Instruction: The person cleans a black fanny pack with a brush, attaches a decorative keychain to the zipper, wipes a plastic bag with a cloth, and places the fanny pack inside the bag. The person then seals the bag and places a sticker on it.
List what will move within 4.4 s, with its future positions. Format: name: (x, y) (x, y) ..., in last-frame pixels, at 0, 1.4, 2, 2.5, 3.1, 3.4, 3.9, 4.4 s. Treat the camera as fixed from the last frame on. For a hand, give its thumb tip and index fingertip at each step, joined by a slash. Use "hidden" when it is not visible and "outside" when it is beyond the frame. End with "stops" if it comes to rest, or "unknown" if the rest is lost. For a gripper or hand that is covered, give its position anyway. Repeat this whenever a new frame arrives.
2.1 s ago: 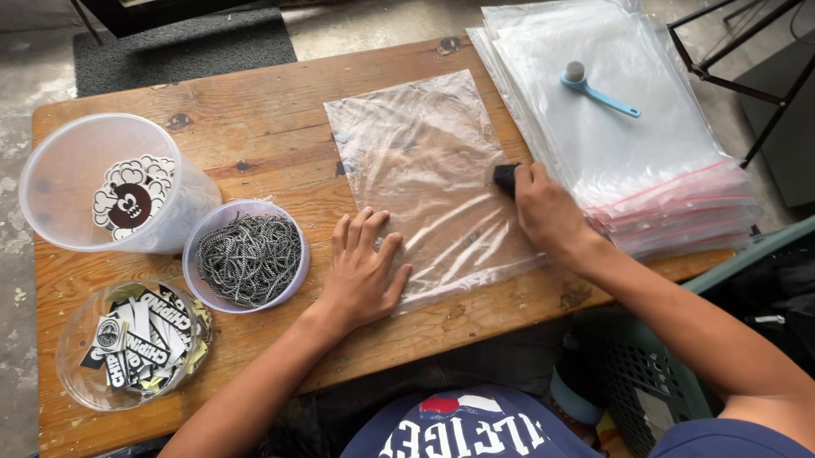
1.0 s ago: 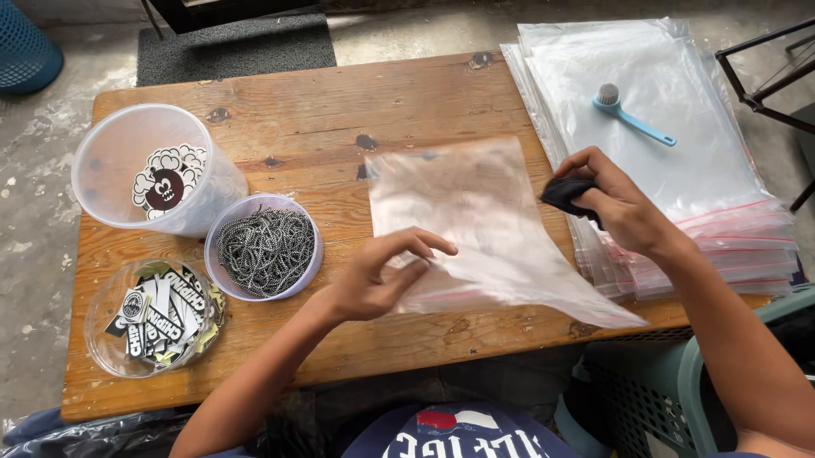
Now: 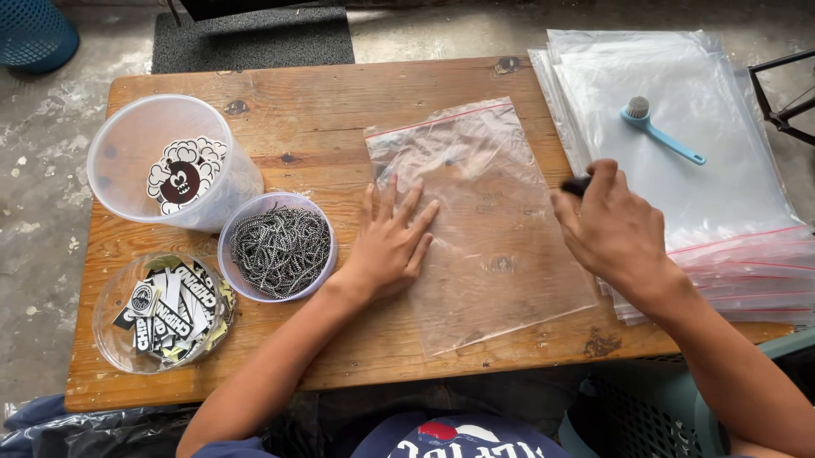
clear plastic zip bag: (474, 223) (477, 209) (477, 212) (479, 215) (474, 211) (473, 215) (468, 206) (466, 204)
small black cloth: (576, 187) (388, 170) (428, 227) (453, 202) (485, 184) (512, 193) (531, 248) (571, 272)
left hand: (430, 237)/(437, 206) (440, 274)/(408, 200) (434, 272)/(410, 201) (434, 269)/(422, 210) (443, 283)/(437, 241) (441, 289)/(439, 250) (445, 305)/(446, 267) (451, 305)/(460, 280)
right hand: (555, 193)/(591, 177) (399, 167)/(385, 158) (437, 237)/(429, 222) (465, 207)/(463, 197) (500, 193)/(505, 181) (528, 207)/(534, 193) (551, 271)/(551, 259) (586, 287)/(596, 279)

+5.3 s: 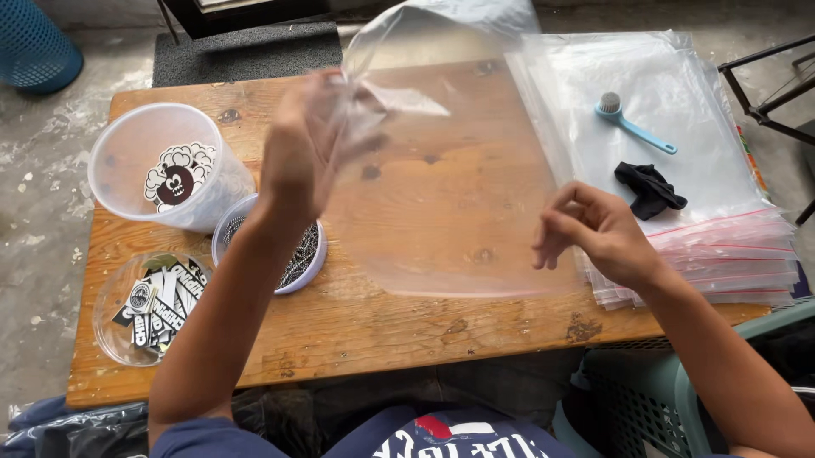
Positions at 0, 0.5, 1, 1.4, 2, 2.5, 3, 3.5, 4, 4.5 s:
clear plastic zip bag: (448, 153) (452, 188) (451, 190) (442, 167) (428, 154) stops
black fanny pack with skull keychain: hidden hidden hidden hidden hidden outside (700, 446) (722, 456) outside (564, 305)
left hand: (317, 78)/(351, 77) (444, 302)/(438, 284) (443, 266)/(436, 266) (404, 260)/(410, 239) (544, 305)/(541, 257) (708, 426)/(706, 393) (664, 380)/(669, 358) (714, 402)/(731, 376) outside (448, 229)/(474, 186)
right hand: (546, 218)/(552, 225) (510, 214)/(513, 210) (472, 273)/(477, 253) (510, 220)/(497, 211) (614, 320)/(615, 295) outside outside outside outside unknown

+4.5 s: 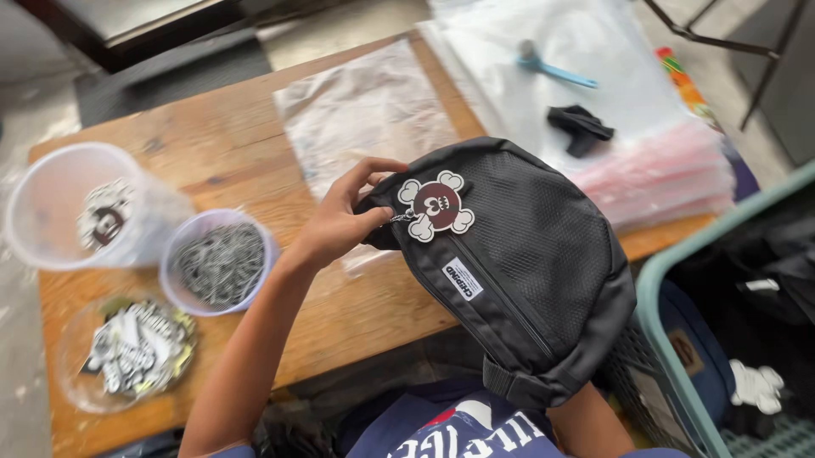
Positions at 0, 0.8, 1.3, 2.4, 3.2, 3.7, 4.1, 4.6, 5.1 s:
clear plastic zip bag: (369, 137) (369, 137) (369, 137) (369, 137) (369, 137) (369, 137) (369, 137) (377, 156) (380, 145)
black fanny pack with skull keychain: (516, 261) (487, 248) (440, 247) (437, 247) (430, 247) (428, 244) (428, 255) (480, 237) (497, 270)
left hand: (392, 214)/(408, 167) (318, 176)/(335, 173) (362, 192)/(363, 191) (378, 196)/(387, 209) (376, 197)/(380, 202) (380, 196)/(385, 209) (398, 182)/(408, 209) (395, 252)/(394, 234) (402, 225)/(399, 222)

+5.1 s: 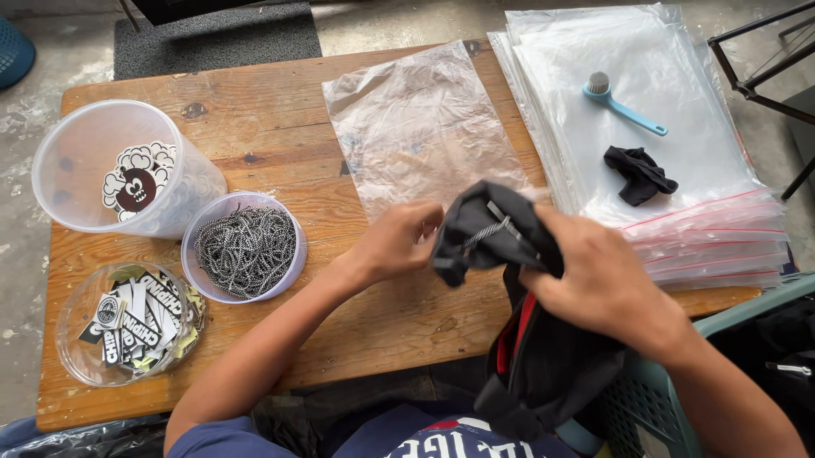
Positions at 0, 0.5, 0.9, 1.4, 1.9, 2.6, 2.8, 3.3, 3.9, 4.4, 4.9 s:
clear plastic zip bag: (423, 146) (420, 135) (417, 131) (422, 136) (417, 133) (410, 126) (415, 128) (415, 127) (414, 138) (420, 140) (414, 133)
black fanny pack with skull keychain: (541, 305) (527, 304) (517, 295) (528, 292) (530, 300) (516, 293) (513, 294) (545, 328) (540, 310) (546, 328) (510, 296)
left hand: (442, 237)/(439, 234) (439, 208)/(438, 210) (424, 200)/(423, 202) (429, 204)/(431, 208) (427, 201)/(424, 203) (432, 199)/(429, 198) (434, 203)/(432, 203) (432, 200)/(429, 200) (423, 217)/(428, 207) (438, 252)/(429, 217) (419, 216)/(425, 203)
right hand: (522, 274)/(527, 214) (501, 260)/(518, 227) (500, 256)/(519, 216) (498, 269)/(480, 225) (490, 258)/(488, 230) (500, 224)/(522, 213) (493, 231)/(519, 220) (510, 282)/(511, 259) (505, 254)/(513, 234) (518, 277)/(519, 252) (497, 233)/(519, 219)

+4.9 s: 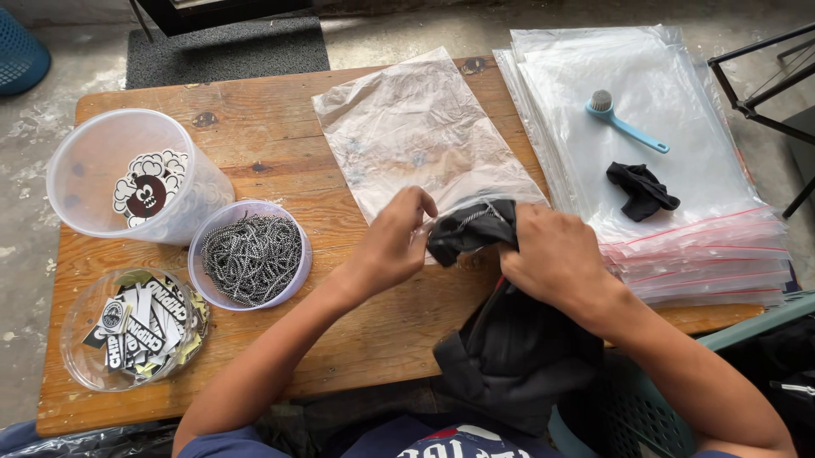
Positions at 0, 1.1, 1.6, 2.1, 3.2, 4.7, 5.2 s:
clear plastic zip bag: (423, 146) (397, 150) (420, 145) (427, 153) (433, 159) (443, 154) (441, 166)
black fanny pack with skull keychain: (516, 308) (496, 288) (482, 280) (460, 258) (454, 237) (451, 183) (445, 164)
left hand: (426, 227)/(432, 214) (438, 238)/(436, 220) (441, 262)/(432, 238) (427, 259)/(415, 249) (432, 281)/(417, 252) (409, 289)/(405, 254) (414, 274)/(414, 264)
right hand: (503, 245)/(525, 231) (514, 200)/(533, 153) (524, 218)/(534, 202) (521, 226)/(535, 220) (515, 236)/(536, 228) (521, 244)/(536, 239) (509, 245)/(527, 251)

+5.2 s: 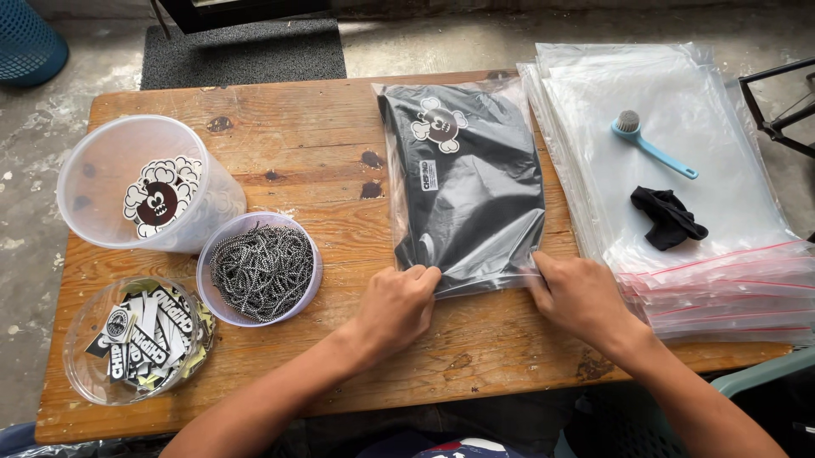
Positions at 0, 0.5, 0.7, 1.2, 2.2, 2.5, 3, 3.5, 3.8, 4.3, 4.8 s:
left hand: (426, 297)/(427, 287) (437, 289)/(418, 264) (436, 284)/(421, 281) (463, 274)/(446, 232) (469, 291)/(461, 228) (469, 289)/(460, 225) (466, 287)/(458, 226) (467, 286)/(457, 225) (466, 285)/(456, 223) (456, 312)/(459, 238) (439, 292)/(459, 245)
right hand: (527, 273)/(546, 279) (516, 269)/(534, 261) (536, 269)/(542, 268) (509, 268)/(521, 226) (454, 205)/(469, 148) (448, 206)/(461, 156) (396, 169)/(391, 116) (395, 168)/(376, 110) (402, 149)/(390, 97) (471, 262)/(479, 200) (471, 309)/(467, 241)

